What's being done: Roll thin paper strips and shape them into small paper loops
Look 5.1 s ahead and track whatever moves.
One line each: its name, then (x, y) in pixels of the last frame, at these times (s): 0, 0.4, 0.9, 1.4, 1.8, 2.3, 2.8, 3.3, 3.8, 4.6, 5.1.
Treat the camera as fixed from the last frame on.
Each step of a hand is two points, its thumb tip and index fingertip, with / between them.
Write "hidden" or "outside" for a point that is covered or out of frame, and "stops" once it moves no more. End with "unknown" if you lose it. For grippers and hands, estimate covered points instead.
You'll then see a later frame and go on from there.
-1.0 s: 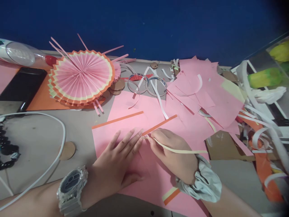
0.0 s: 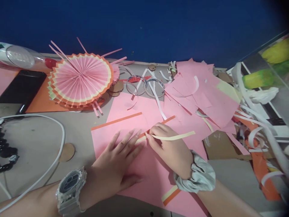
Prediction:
pale yellow paper strip: (167, 139) (163, 141) (162, 145) (163, 141) (165, 132) (156, 132) (154, 133) (153, 133) (152, 131) (146, 134) (144, 136)
pink sheet with orange and yellow borders: (160, 163) hidden hidden hidden hidden (157, 164) (156, 163) (156, 164) (156, 165) (150, 166) (151, 165)
pink sheet with orange border: (119, 148) (119, 148) (119, 148) (119, 148) (119, 148) (113, 155) (113, 154) (113, 154) (113, 156) (103, 161) (102, 163)
right hand: (159, 130)/(163, 137) (157, 130)/(160, 137) (158, 131)/(160, 138) (157, 130)/(160, 136) (162, 127)/(164, 132) (162, 128)/(166, 134) (161, 128)/(164, 134) (160, 128)/(163, 134) (161, 127)/(162, 130) (159, 129)/(161, 134) (160, 129)/(160, 133)

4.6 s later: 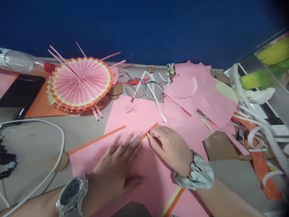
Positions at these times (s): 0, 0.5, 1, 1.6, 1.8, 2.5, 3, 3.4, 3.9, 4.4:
right hand: (159, 132)/(161, 137) (160, 132)/(160, 136) (159, 132)/(160, 136) (160, 131)/(160, 135) (159, 131)/(160, 135) (160, 131)/(161, 134) (162, 129)/(164, 131) (160, 131)/(162, 135) stops

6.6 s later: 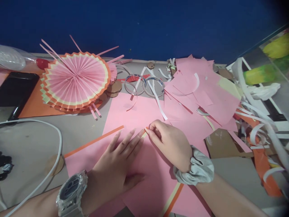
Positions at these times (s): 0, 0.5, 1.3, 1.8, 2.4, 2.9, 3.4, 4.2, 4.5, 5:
pink sheet with orange and yellow borders: (150, 169) (150, 169) (152, 165) (155, 161) (155, 162) (154, 162) (153, 161) (153, 159) (157, 162) (153, 166)
left hand: (151, 170)/(152, 137) (151, 171)/(150, 137) (139, 144)/(137, 146) (132, 138)/(130, 150) (131, 137)/(128, 150) (128, 136)/(125, 152) (133, 138)/(131, 149) (132, 138)/(132, 150) (138, 144)/(136, 150) (136, 142)/(135, 148)
right hand: (157, 127)/(161, 129) (154, 129)/(155, 120) (173, 118)/(174, 123) (178, 115)/(177, 122) (179, 115)/(178, 123) (178, 114)/(186, 125) unknown

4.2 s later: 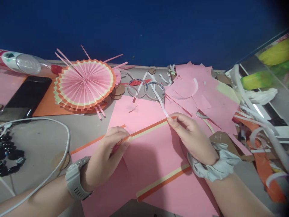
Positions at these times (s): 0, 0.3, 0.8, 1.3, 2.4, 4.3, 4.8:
pale yellow paper strip: (146, 131) (150, 135) (146, 135) (146, 137) (145, 128) (148, 121) (148, 121)
pink sheet with orange and yellow borders: (154, 157) (158, 159) (154, 163) (151, 163) (151, 155) (161, 138) (161, 138)
pink sheet with orange border: (109, 177) (109, 177) (109, 177) (109, 177) (109, 177) (106, 170) (152, 157)
left hand: (135, 137)/(135, 147) (140, 142)/(138, 147) (138, 140)/(138, 146) (139, 141)/(137, 145) (127, 127)/(125, 139) unknown
right hand: (179, 115)/(178, 122) (181, 116)/(179, 123) (175, 121)/(175, 126) (176, 123)/(177, 128) (183, 115)/(181, 121) (138, 170)/(134, 156) (181, 119)/(180, 105)

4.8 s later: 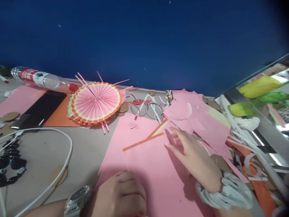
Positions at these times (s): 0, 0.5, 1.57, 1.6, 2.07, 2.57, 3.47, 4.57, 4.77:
pink sheet with orange border: (151, 175) (142, 168) (145, 181) stops
white backing strip: (158, 118) (158, 118) (160, 133) (160, 133) (229, 130) (221, 131) stops
pale yellow paper strip: (205, 148) (205, 148) (205, 148) (205, 148) (203, 146) (202, 144) (123, 145) (115, 152) (117, 159)
left hand: (157, 215)/(153, 216) (152, 198)/(166, 194) (149, 191)/(157, 176) (149, 192)/(157, 177) (146, 189)/(155, 179) (147, 187)/(157, 182) (140, 157)/(140, 165) (125, 151)/(134, 159) (128, 157)/(138, 162)
right hand: (179, 139)/(178, 125) (176, 145)/(178, 150) (174, 135)/(174, 141) (173, 136)/(173, 142) (219, 122)/(211, 119) (216, 148)/(218, 149) (145, 167)/(143, 173) (152, 170)/(146, 159) (148, 177)/(144, 169)

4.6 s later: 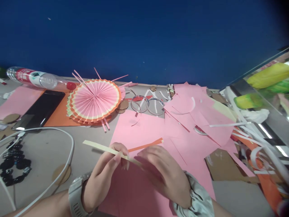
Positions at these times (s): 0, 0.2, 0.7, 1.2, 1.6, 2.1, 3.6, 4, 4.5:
pale yellow paper strip: (115, 153) (117, 159) (121, 160) (135, 152) (138, 159) (145, 169) (141, 134) stops
left hand: (126, 151)/(135, 157) (129, 156)/(139, 161) (134, 160)/(144, 150) (126, 147)/(133, 154) (139, 157)/(139, 171) (145, 169)/(145, 176) (144, 159)/(146, 169) (143, 158)/(146, 168) (145, 158)/(148, 172)
right hand: (154, 168)/(147, 157) (150, 175)/(146, 167) (153, 164)/(150, 166) (170, 145)/(168, 151) (178, 142)/(172, 133) (163, 163)/(163, 171) (156, 166)/(145, 152) (157, 165)/(145, 151) (154, 168)/(145, 152)

